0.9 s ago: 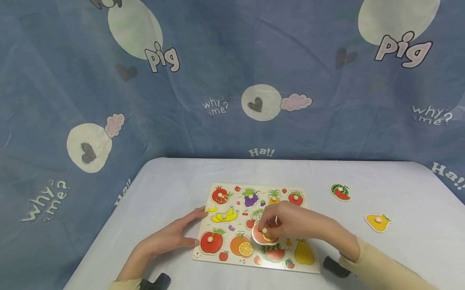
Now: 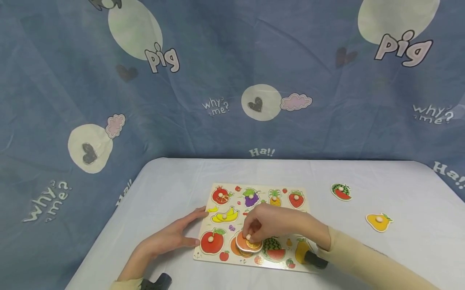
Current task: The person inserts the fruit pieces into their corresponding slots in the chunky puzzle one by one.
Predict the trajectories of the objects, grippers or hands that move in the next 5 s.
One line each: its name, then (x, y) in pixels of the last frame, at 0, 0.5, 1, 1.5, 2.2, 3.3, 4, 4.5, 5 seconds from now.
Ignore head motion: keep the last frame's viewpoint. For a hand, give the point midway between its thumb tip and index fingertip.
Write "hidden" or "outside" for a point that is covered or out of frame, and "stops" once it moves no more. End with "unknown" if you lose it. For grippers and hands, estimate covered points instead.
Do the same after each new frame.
right hand: (242, 239) (236, 243) (235, 243) (235, 243) (244, 231) (278, 212) (304, 200) (319, 192) (326, 188)

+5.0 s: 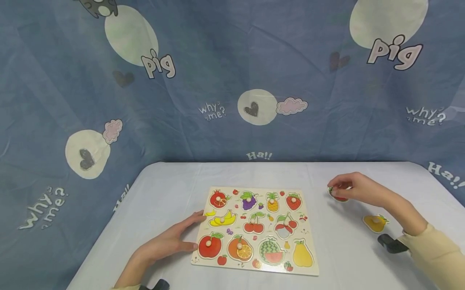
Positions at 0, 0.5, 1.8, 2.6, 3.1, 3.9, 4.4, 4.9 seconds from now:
watermelon puzzle piece: (338, 193) (338, 193) (336, 194) (334, 195) (332, 200) (328, 200) (324, 203) (321, 205)
right hand: (322, 190) (327, 191) (327, 193) (326, 194) (324, 199) (320, 199) (316, 201) (313, 203)

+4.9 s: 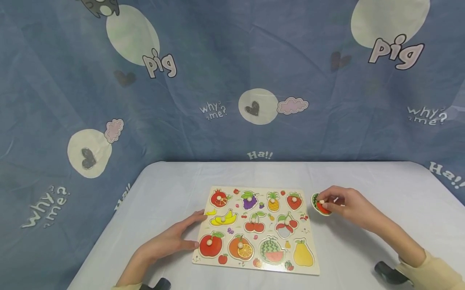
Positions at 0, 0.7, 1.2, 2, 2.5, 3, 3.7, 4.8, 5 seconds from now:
watermelon puzzle piece: (322, 205) (313, 212) (305, 219) (291, 231) (285, 237) (278, 247) (273, 251) stops
right hand: (314, 203) (305, 210) (296, 217) (282, 230) (275, 237) (268, 246) (262, 250) stops

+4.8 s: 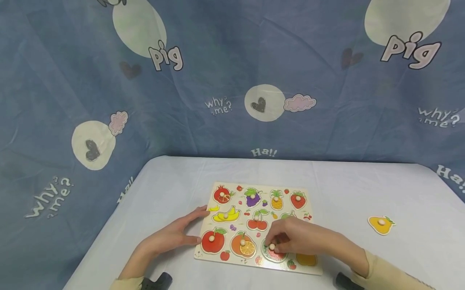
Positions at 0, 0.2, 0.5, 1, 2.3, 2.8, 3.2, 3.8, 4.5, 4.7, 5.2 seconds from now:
right hand: (263, 248) (265, 246) (273, 242) (287, 237) (328, 232) (344, 227) (355, 224) (369, 222) (368, 222) (368, 223) (362, 223)

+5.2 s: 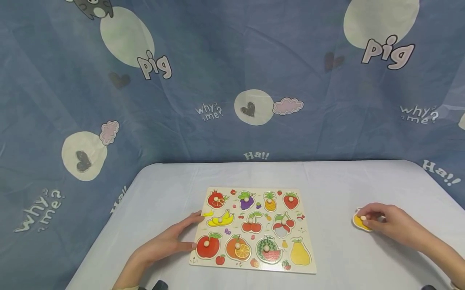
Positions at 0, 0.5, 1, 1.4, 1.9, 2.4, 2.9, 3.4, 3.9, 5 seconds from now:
yellow pear puzzle piece: (363, 221) (355, 222) (349, 224) (345, 227) (334, 231) (323, 234) (315, 244) (307, 249) (301, 252) hidden
right hand: (353, 220) (345, 220) (340, 223) (335, 227) (325, 231) (313, 235) (306, 244) (298, 248) (292, 252) unknown

